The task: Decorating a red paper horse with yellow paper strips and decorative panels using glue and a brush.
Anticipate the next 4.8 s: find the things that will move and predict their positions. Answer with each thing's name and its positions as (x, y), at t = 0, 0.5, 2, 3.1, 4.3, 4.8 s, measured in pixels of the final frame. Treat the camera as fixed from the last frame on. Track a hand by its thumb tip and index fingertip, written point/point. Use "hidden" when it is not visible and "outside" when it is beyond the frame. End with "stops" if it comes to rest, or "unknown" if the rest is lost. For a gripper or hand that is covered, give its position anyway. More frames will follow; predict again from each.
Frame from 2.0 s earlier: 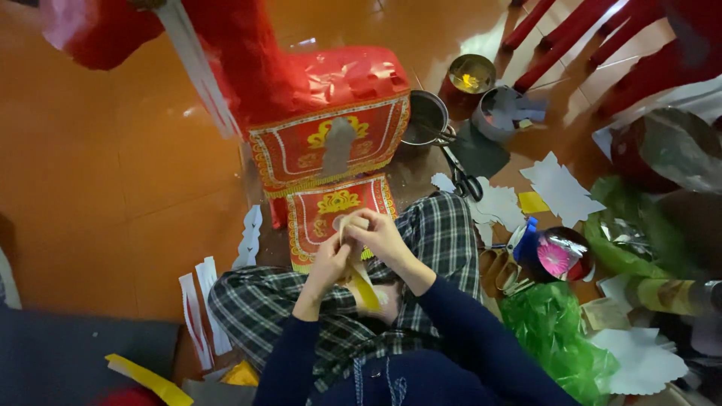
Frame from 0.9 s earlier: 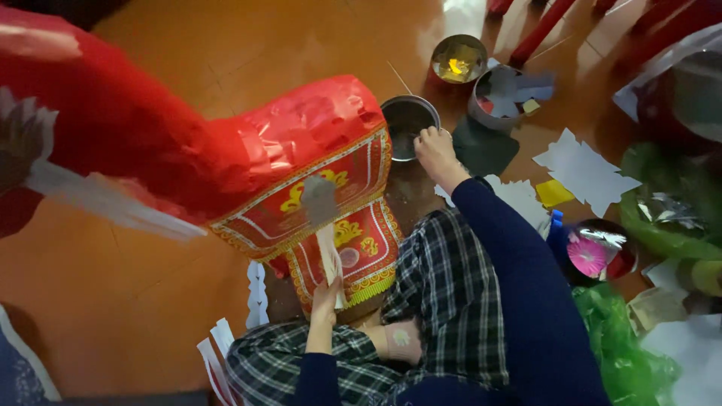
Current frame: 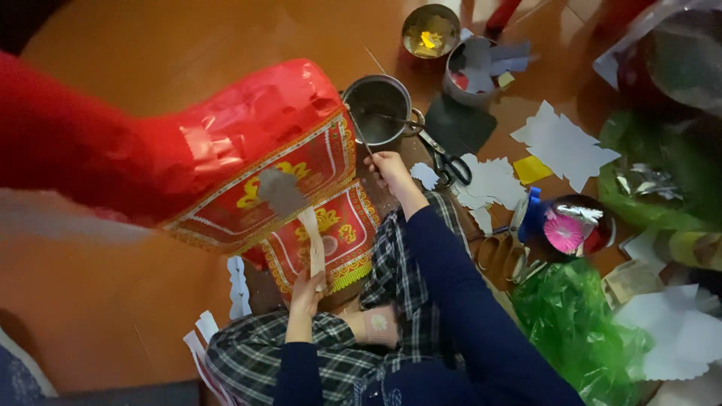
glue brush: (361, 135) (388, 220) (328, 282) (313, 269) (311, 282) (331, 296)
left hand: (323, 268)/(308, 263) (337, 260)/(322, 253) (336, 267)/(325, 263) (324, 263)/(331, 263) (322, 267)/(319, 262) (328, 258)/(325, 255)
right hand: (373, 153)/(365, 158) (399, 224)/(397, 216) (372, 294)/(358, 284) (350, 275)/(341, 269) (358, 299)/(340, 283) (372, 322)/(364, 303)

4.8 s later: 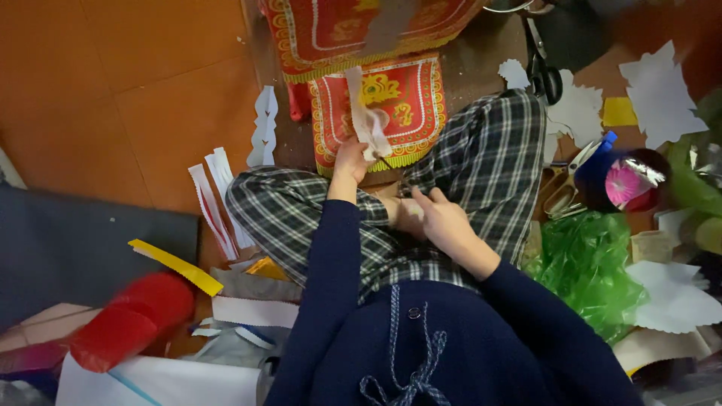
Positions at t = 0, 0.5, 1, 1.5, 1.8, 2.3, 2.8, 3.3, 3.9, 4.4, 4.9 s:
yellow fringed paper mane strip: (363, 115) (367, 119) (381, 140) (399, 80) outside hidden hidden hidden hidden hidden hidden
glue brush: (396, 173) (534, 3) hidden hidden hidden hidden hidden hidden hidden hidden hidden
left hand: (370, 140)/(366, 137) (376, 147)/(369, 138) (368, 154)/(356, 137) (346, 183)/(329, 132) (181, 78)/(85, 4) unknown
right hand: (419, 213)/(415, 194) (530, 51)/(530, 27) (389, 160)/(390, 157) outside outside unknown

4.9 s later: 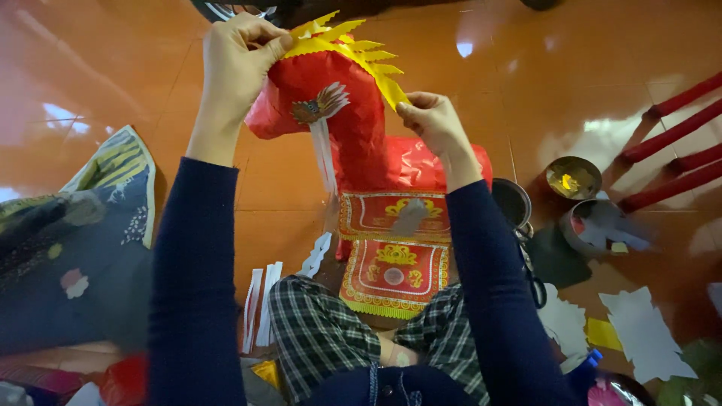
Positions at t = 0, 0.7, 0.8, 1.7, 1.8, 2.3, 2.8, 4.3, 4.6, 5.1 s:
red paper horse: (378, 160) (378, 160) (378, 160) (378, 160) (378, 160) (378, 160) (370, 163) (443, 152) (392, 156) (402, 187)
yellow fringed paper mane strip: (359, 54) (359, 52) (357, 51) (360, 43) (361, 41) (361, 45) (373, 69) hidden hidden hidden
left hand: (292, 35)/(290, 38) (293, 35)/(290, 34) (292, 34)/(289, 35) (284, 38)/(283, 32) (281, 36)/(275, 35) (290, 41)/(296, 28) (257, 52)/(271, 39) (302, 233)/(310, 229) (331, 245)/(309, 231) (345, 267)/(338, 252)
right hand: (398, 107)/(397, 102) (385, 115)/(382, 110) (385, 116)/(382, 111) (389, 119)/(395, 102) (389, 124)/(399, 104) (418, 219)/(414, 213) (412, 275)/(407, 274) (357, 182)/(361, 174) (389, 232)/(394, 219) (426, 224)/(428, 202)

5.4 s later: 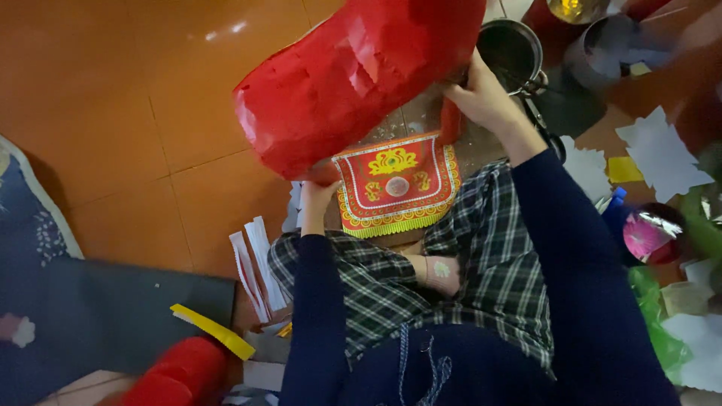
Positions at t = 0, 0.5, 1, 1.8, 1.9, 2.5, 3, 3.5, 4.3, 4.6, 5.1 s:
red paper horse: (367, 73) (356, 61) (368, 32) (383, 19) (378, 28) (393, 37) (407, 33) (400, 27) (379, 46) (391, 34) (382, 44)
glue brush: hidden (526, 73) (504, 98) outside outside (447, 108) (308, 183) (360, 156) (454, 106) (399, 150) (456, 104)
right hand: (450, 87)/(445, 47) (522, 83)/(522, 87) (510, 115)/(508, 103) (546, 61)/(537, 31) (544, 51)/(534, 19) (449, 152)/(451, 141) (347, 198)/(342, 194) (444, 161)/(442, 149) (473, 142)/(473, 130) (409, 169)/(411, 161) (436, 169)/(431, 161)

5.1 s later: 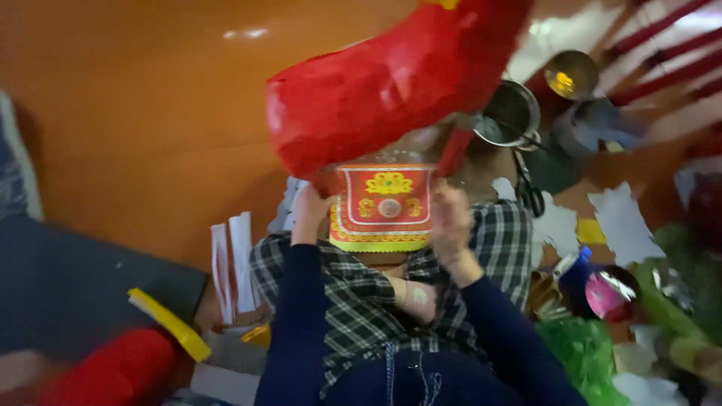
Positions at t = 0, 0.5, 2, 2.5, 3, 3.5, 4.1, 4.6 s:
red paper horse: (406, 79) (407, 94) stops
glue brush: (461, 148) (505, 126) (401, 195) (421, 223) (467, 182) (523, 132) stops
grey paper cutout: (283, 217) (283, 217) (283, 217) (296, 215) (309, 213) (325, 211) (372, 252) (381, 237)
grey paper cutout stack: (292, 192) (292, 192) (292, 192) (300, 181) (302, 186) (326, 202) (380, 242) (373, 222)
left hand: (337, 197)/(324, 188) (367, 217)/(367, 216) (363, 216)/(353, 210) (307, 198)/(289, 179) (293, 192)/(293, 191) (310, 209)/(300, 204) (363, 229)/(360, 226) (384, 241)/(373, 225)
right hand: (437, 202)/(435, 193) (513, 142)/(515, 141) (424, 221)/(416, 207) (446, 249)/(439, 234) (491, 242)/(489, 234) (437, 209)/(428, 196) (381, 251)/(380, 251) (381, 246)/(387, 247)

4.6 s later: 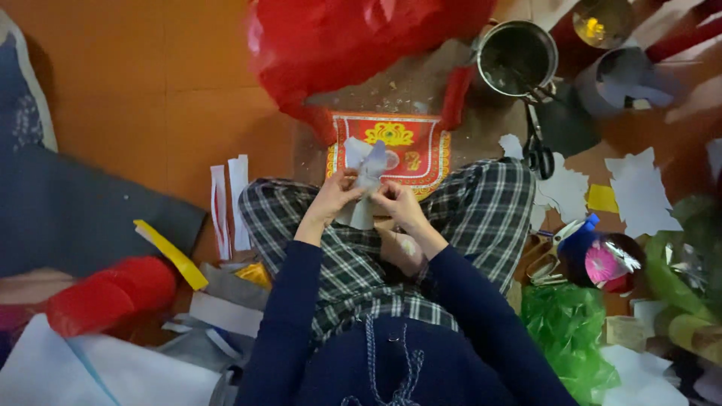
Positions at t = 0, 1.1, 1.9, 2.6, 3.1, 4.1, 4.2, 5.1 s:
grey paper cutout: (368, 186) (386, 171) (374, 156) (386, 163) (391, 166) (395, 159) (395, 160) (390, 144)
grey paper cutout stack: (359, 169) (256, 126) (280, 145) stops
left hand: (371, 190)/(362, 174) (268, 132)/(245, 114) (387, 164)/(380, 167) (381, 142)/(378, 137) (398, 159)/(400, 138) (386, 183)/(387, 154) (373, 176)/(369, 158) (332, 149)/(332, 158)
right hand: (370, 197)/(377, 199) (386, 174)/(392, 170) (371, 187)/(386, 150) (392, 176)/(401, 163) (394, 176)/(404, 164) (386, 221)/(388, 195) (391, 213)/(391, 203) (382, 172)/(386, 173)

